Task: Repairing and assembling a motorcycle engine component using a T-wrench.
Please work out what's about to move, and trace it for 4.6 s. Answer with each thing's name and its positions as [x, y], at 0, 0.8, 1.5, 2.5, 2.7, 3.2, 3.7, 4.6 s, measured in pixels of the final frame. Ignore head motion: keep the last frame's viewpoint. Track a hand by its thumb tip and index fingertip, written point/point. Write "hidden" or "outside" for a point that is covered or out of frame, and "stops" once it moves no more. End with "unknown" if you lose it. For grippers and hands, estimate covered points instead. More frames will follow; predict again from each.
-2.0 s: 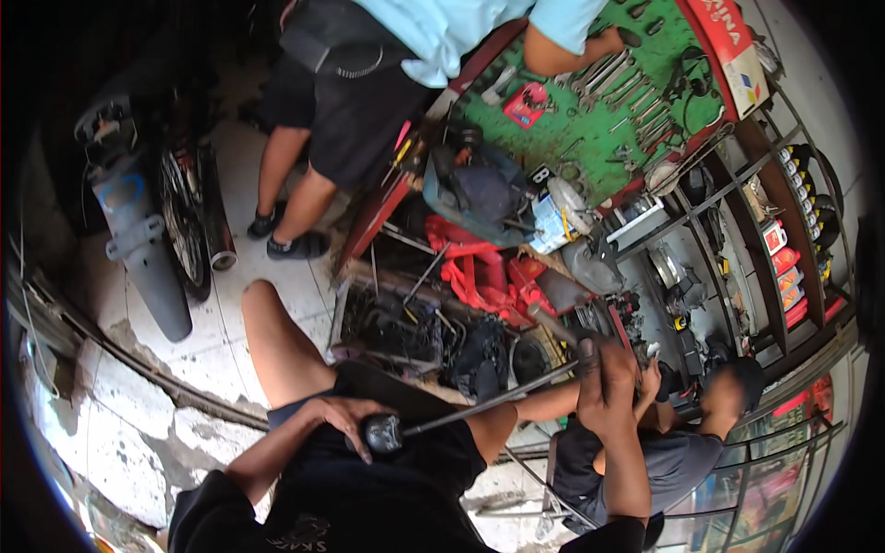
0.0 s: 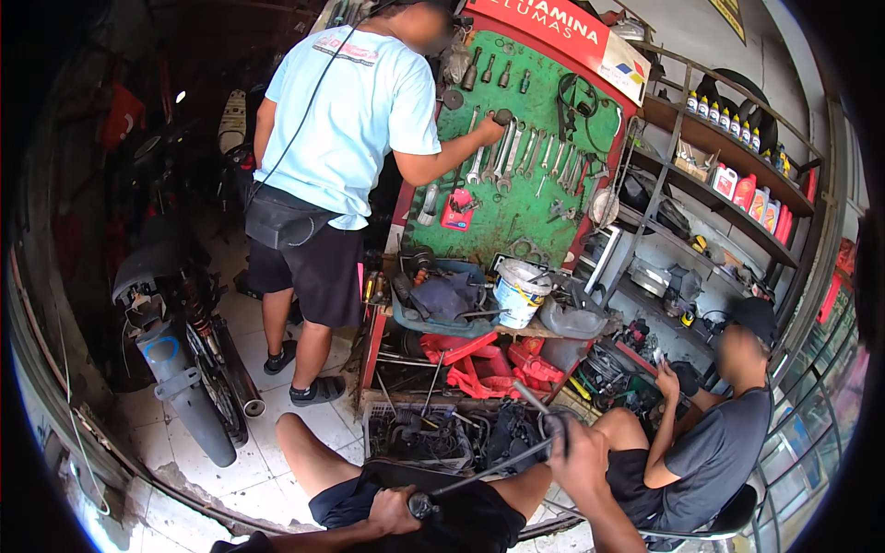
grey metal starter motor: [419, 506] [419, 508] [442, 517] [450, 515] stops
long black T-wrench: [501, 466] [532, 472] [583, 522] [576, 497] [574, 497] [577, 495] [575, 496] [591, 495]
left hand: [422, 520]/[417, 495] [422, 519]/[422, 494] [434, 534]/[442, 512] [442, 534]/[447, 516] stops
right hand: [556, 431]/[561, 424] [582, 431]/[588, 417] [659, 478]/[667, 445] [647, 467]/[647, 449] [641, 466]/[645, 451] [647, 463]/[650, 448] [644, 454]/[649, 432] [693, 442]/[684, 426]

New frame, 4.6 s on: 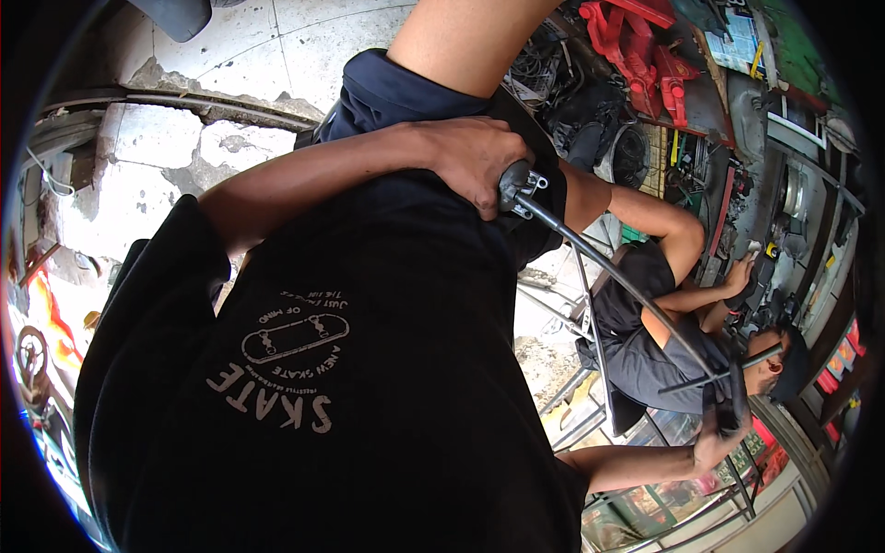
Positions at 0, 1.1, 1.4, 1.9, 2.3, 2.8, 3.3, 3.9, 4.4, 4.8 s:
right hand: [722, 395]/[735, 376] [740, 391]/[759, 373] [725, 396]/[741, 384] [724, 410]/[745, 379] [738, 392]/[759, 379] [736, 379]/[762, 366] [746, 424]/[752, 397] [720, 424]/[743, 391] [738, 403]/[759, 384] [735, 416]/[749, 383]

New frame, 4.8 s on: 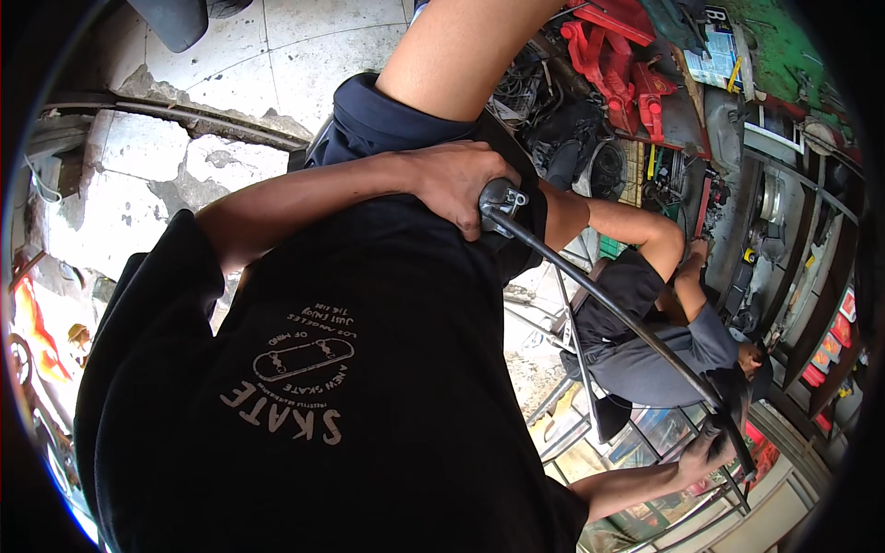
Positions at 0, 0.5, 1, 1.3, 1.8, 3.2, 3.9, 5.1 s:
right hand: [718, 414]/[730, 383] [729, 441]/[733, 384] [750, 417]/[735, 377] [756, 384]/[733, 357] [749, 374]/[729, 396] [719, 372]/[713, 363] [732, 412]/[728, 393] [732, 410]/[730, 391]

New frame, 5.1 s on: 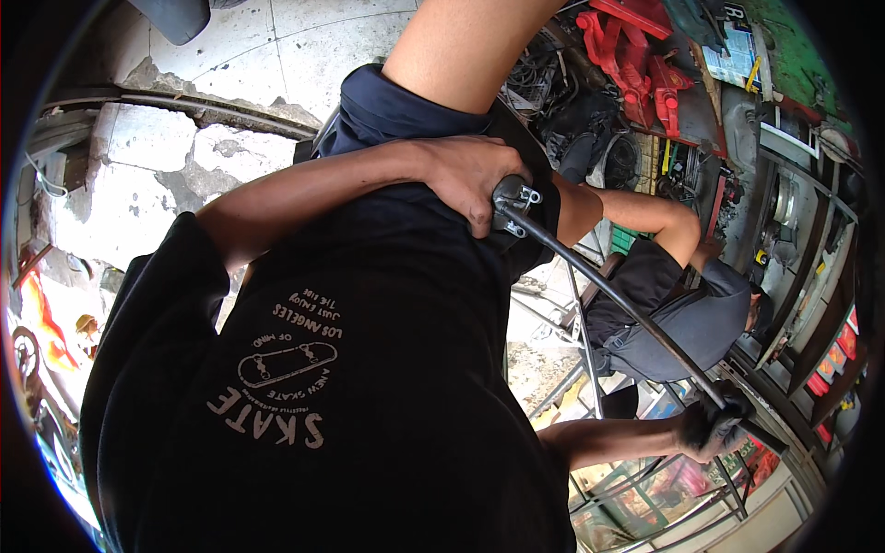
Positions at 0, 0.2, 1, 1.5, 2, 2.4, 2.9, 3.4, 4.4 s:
grey metal starter motor: [510, 202] [508, 200] [504, 203] [511, 200] [508, 202] [508, 203] [510, 207] [497, 206] [525, 187]
long black T-wrench: [631, 306] [631, 300] [627, 295] [625, 299] [615, 295] [608, 305] [604, 318] [594, 323] [610, 321]
left hand: [477, 225]/[503, 207] [472, 223]/[501, 206] [469, 225]/[500, 208] [471, 224]/[506, 203] [472, 218]/[506, 196] [477, 207]/[503, 193] [485, 212]/[508, 189] [464, 208]/[496, 197] [490, 192]/[519, 189]
right hand: [736, 420]/[736, 400] [741, 411]/[740, 388] [723, 393]/[733, 368] [709, 402]/[732, 386] [692, 378]/[712, 364] [683, 379]/[696, 371] [676, 376]/[683, 370] [650, 403]/[685, 394] [646, 390]/[667, 384]

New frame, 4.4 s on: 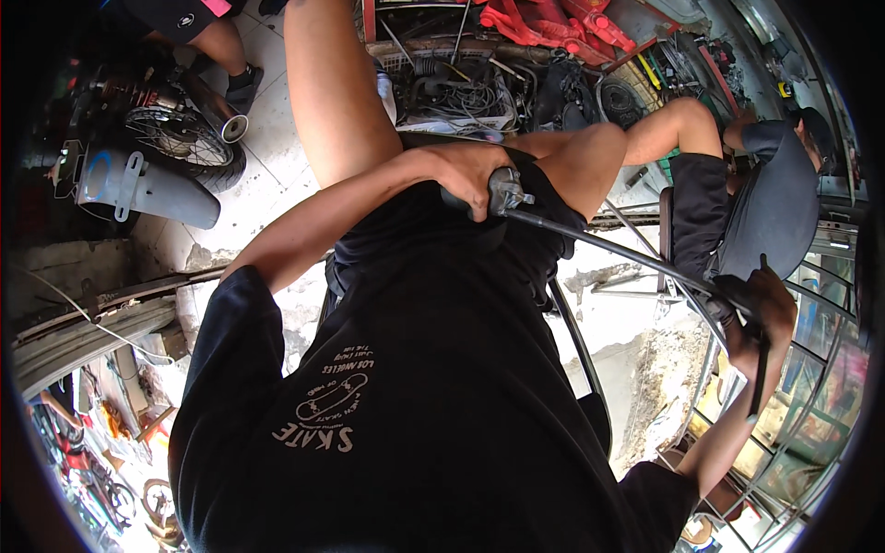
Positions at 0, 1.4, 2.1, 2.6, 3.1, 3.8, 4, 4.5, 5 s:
grey metal starter motor: [503, 191] [470, 203] [462, 203] [470, 210] [472, 210] [480, 218] [481, 214] stops
long black T-wrench: [632, 254] [576, 293] [577, 279] [561, 294] [568, 292] [579, 292] [601, 295] [593, 277] [605, 278]
left hand: [476, 214]/[502, 196] [444, 222]/[470, 198] [441, 214]/[469, 192] [445, 217]/[473, 194] [450, 213]/[474, 189] [455, 220]/[485, 191] [458, 223]/[486, 197] stops
right hand: [715, 301]/[731, 280] [636, 343]/[639, 327] [633, 315]/[640, 303] [621, 339]/[625, 327] [623, 335]/[630, 329] [640, 330]/[647, 329] [671, 340]/[681, 328] [673, 296]/[671, 305] [696, 296]/[694, 299]

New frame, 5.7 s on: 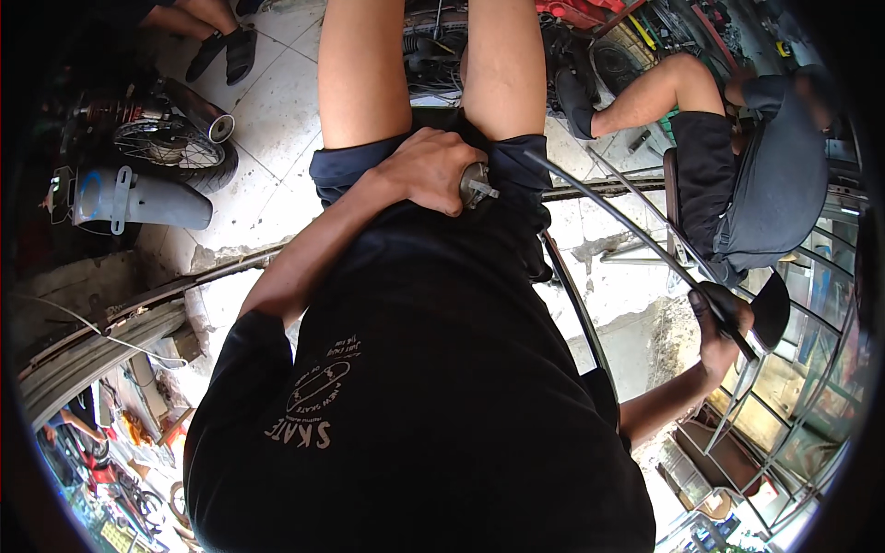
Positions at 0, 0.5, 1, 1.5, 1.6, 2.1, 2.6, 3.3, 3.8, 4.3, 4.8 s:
long black T-wrench: [628, 224] [604, 232] [604, 228] [584, 225] [582, 224] [587, 218] [595, 229] [599, 236] [597, 229] [588, 221] [590, 217]
right hand: [695, 297]/[709, 288] [672, 281]/[678, 276] [677, 276]/[684, 271] [655, 285]/[661, 272] [651, 285]/[654, 279] [665, 263]/[667, 269] [698, 266]/[702, 248] [663, 297]/[669, 269] [673, 281]/[668, 260] [654, 276]/[660, 251] [665, 262]/[679, 261]

